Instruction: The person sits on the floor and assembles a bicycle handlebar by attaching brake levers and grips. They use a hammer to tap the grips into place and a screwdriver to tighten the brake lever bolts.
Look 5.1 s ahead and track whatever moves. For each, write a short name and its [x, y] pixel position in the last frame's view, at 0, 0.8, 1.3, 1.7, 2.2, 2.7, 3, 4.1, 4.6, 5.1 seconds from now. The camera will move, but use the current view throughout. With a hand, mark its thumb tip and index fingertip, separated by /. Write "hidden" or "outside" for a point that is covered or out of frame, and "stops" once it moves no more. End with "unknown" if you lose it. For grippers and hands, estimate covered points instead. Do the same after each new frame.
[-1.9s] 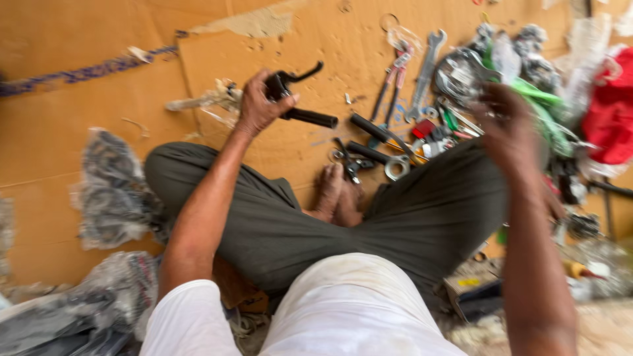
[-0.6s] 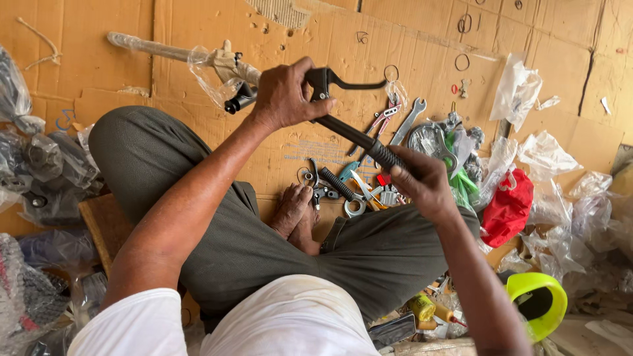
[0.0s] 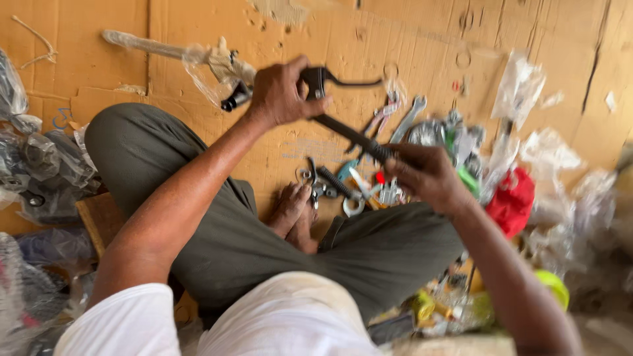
wrapped bicycle handlebar with stem and brake lever: [233, 67] hidden hidden [268, 47] [291, 38] [296, 33] [298, 31] [279, 28] [267, 30] [255, 31]
black ribbed rubber grip: [392, 161] [321, 172] stops
black ribbed rubber grip: [334, 182] [334, 182] [334, 182] [334, 182] [334, 182] [334, 182] [334, 182] [334, 182] [334, 182] [359, 151]
yellowish squeeze bottle with red nozzle: [442, 310] [466, 290] [482, 278] [539, 286] [508, 151] [482, 136] [484, 134] [437, 125] [423, 107] [412, 102]
right hand: [385, 159]/[381, 146] [523, 315]/[558, 344] [474, 260]/[490, 271] [540, 263]/[533, 261] [475, 139]/[510, 131] [449, 121]/[486, 120] [451, 121]/[488, 120] [428, 121]/[444, 111] [403, 112]/[423, 111] [359, 158]/[361, 142]

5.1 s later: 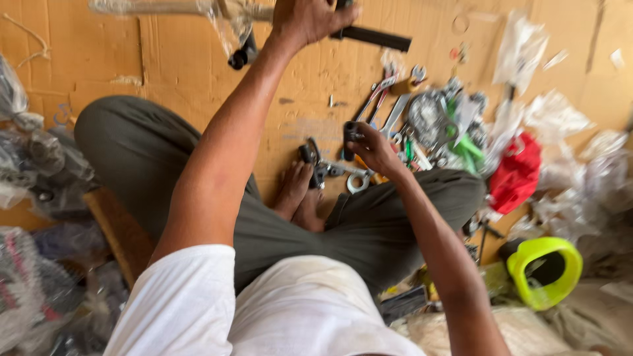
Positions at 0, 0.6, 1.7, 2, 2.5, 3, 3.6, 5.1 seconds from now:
wrapped bicycle handlebar with stem and brake lever: [237, 12] [253, 7] [228, 7] [227, 8] [224, 11] [223, 14] [221, 12] outside
black ribbed rubber grip: [350, 138] [437, 93] [383, 92] [385, 86] [417, 76] [393, 86] [413, 86] [416, 32]
left hand: [353, 17]/[327, 11] [373, 24]/[350, 12] [347, 21]/[322, 12] [344, 22]/[316, 15] [341, 30]/[313, 22] [338, 31]/[312, 25] [340, 35]/[314, 27] outside
right hand: [350, 145]/[352, 129] [432, 104]/[444, 84] [381, 104]/[381, 91] [385, 96]/[386, 81] [416, 87]/[421, 57] [401, 112]/[396, 83] [411, 92]/[407, 72] [384, 126]/[407, 115]

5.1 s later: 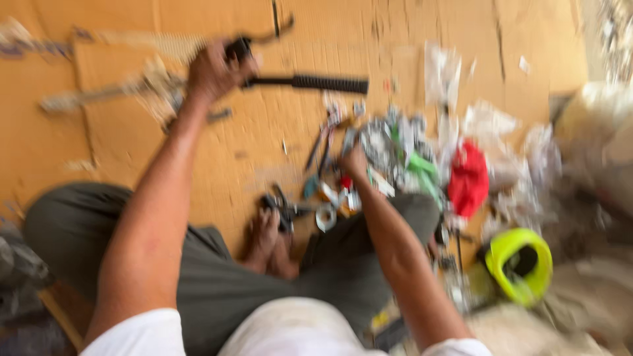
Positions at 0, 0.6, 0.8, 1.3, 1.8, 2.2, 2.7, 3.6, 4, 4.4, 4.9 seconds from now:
wrapped bicycle handlebar with stem and brake lever: [161, 84] [161, 82] [163, 82] [160, 82] [154, 76] [158, 73] [155, 74] [159, 72] [158, 65] [159, 70] [159, 74]
black ribbed rubber grip: [330, 84] [333, 76] [333, 71] [323, 77] [314, 69] [311, 67] [294, 65] [289, 66] [294, 65] [293, 66] [288, 70]
large steel open-ended wrench: [348, 146] [425, 112] [414, 102] [379, 71] [460, 101] [463, 117] [333, 82] [329, 82] [404, 104] [502, 134] [486, 148]
left hand: [259, 65]/[240, 62] [252, 38]/[244, 62] [251, 36]/[246, 60] [250, 33]/[244, 58] [244, 34]/[239, 60] [244, 28]/[239, 57] [240, 28]/[243, 38] [238, 16]/[241, 29] [239, 24]/[244, 43] [235, 18]/[236, 42] [231, 23]/[235, 32]
right hand: [337, 161]/[354, 147] [401, 120]/[399, 133] [388, 126]/[387, 133] [381, 117]/[377, 114] [391, 105]/[388, 107] [388, 97]/[392, 103] [359, 113]/[362, 111] [356, 113]/[358, 111] [391, 120]/[403, 119] [420, 121]/[424, 115] [430, 120]/[431, 117]

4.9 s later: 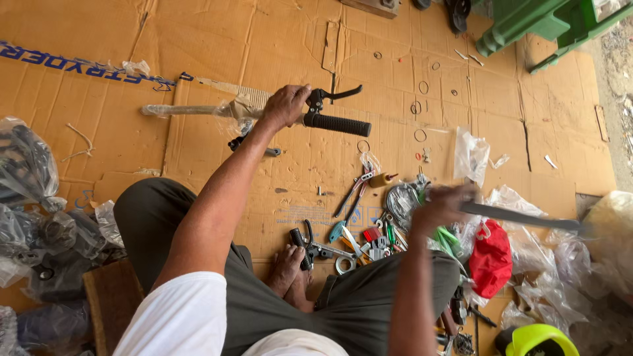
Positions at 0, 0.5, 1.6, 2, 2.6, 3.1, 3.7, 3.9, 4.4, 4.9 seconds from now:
wrapped bicycle handlebar with stem and brake lever: [240, 110] [238, 113] [233, 103] [250, 103] [239, 98] [239, 96] [237, 101] [236, 100] [236, 109] [253, 136]
black ribbed rubber grip: [341, 125] [337, 128] [329, 121] [338, 115] [337, 112] [341, 111] [334, 118] [332, 113] [322, 121] [330, 148]
large steel open-ended wrench: [514, 217] [523, 222] [365, 218] [365, 218] [367, 201] [575, 187] [531, 246] [353, 150] [417, 191] [382, 189]
left hand: [307, 82]/[305, 90] [301, 88]/[301, 103] [309, 82]/[299, 105] [321, 78]/[310, 100] [311, 71]/[303, 93] [308, 69]/[306, 90] [301, 73]/[293, 98] [300, 75]/[295, 95] [282, 84]/[270, 90] [302, 122]/[304, 132]
right hand: [462, 184]/[463, 182] [431, 178]/[434, 173] [342, 140]/[348, 139] [364, 116]/[362, 105] [350, 219]/[366, 222] [505, 170]/[515, 159] [435, 182]/[438, 177] [352, 180]/[357, 172] [407, 202]/[413, 206] [367, 208]/[366, 204]

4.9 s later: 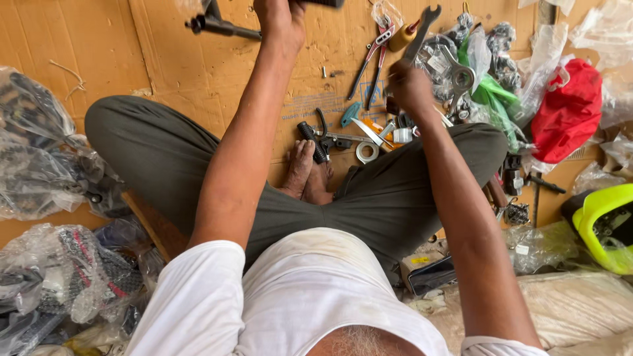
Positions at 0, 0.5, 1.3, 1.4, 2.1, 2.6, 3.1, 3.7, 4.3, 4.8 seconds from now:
wrapped bicycle handlebar with stem and brake lever: [213, 12] outside outside outside outside outside outside outside outside outside
black ribbed rubber grip: [324, 2] [294, 94] [303, 110] [303, 110] [303, 110] [309, 106] [310, 107] [311, 111] stops
large steel open-ended wrench: [415, 44] [401, 30] stops
teal T-handle screwdriver: [350, 114] [349, 96] [326, 17] [317, 19] [264, 16] [234, 21] [264, 34] [289, 33] [274, 32] [314, 40]
left hand: outside [283, 30]/[293, 46] [286, 50]/[310, 69] [287, 51]/[310, 69] [287, 51]/[306, 73] [291, 46]/[309, 70] [297, 50]/[314, 69] [296, 53]/[316, 71] [300, 53]/[315, 76] [297, 55]/[318, 69]
right hand: [390, 79]/[390, 73] [351, 93]/[349, 73] [355, 32]/[371, 7] [346, 32]/[359, 10] [310, 44]/[307, 23] [292, 64]/[273, 10] [305, 45]/[280, 20] [317, 42]/outside [306, 54]/[284, 2] [311, 8]/[318, 4]

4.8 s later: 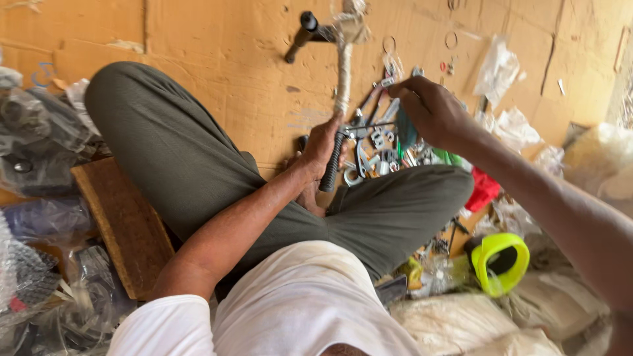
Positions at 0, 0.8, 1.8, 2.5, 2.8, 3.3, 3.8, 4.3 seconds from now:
wrapped bicycle handlebar with stem and brake lever: [348, 29] [353, 30] [358, 44] [344, 28] [349, 26] [325, 28] [380, 71] [318, 99]
black ribbed rubber grip: [332, 163] [333, 164] [318, 162] [324, 166] [322, 162] [286, 151] [240, 137] [172, 5]
teal T-handle screwdriver: [405, 123] [412, 113] [409, 107] [385, 109] [396, 101] [458, 115] [444, 219] [444, 219]
left hand: [341, 112]/[350, 128] [343, 111]/[346, 130] [338, 108]/[334, 131] [333, 111]/[340, 130] [333, 107]/[338, 129] [354, 111]/[358, 122] [308, 119]/[286, 119] [230, 51]/[224, 32]
right hand: [401, 94]/[397, 90] [396, 111]/[395, 83] [431, 113]/[391, 104] [371, 115]/[388, 120] [361, 113]/[350, 81] [425, 83]/[425, 82] [365, 139]/[382, 118] [387, 126]/[394, 117]

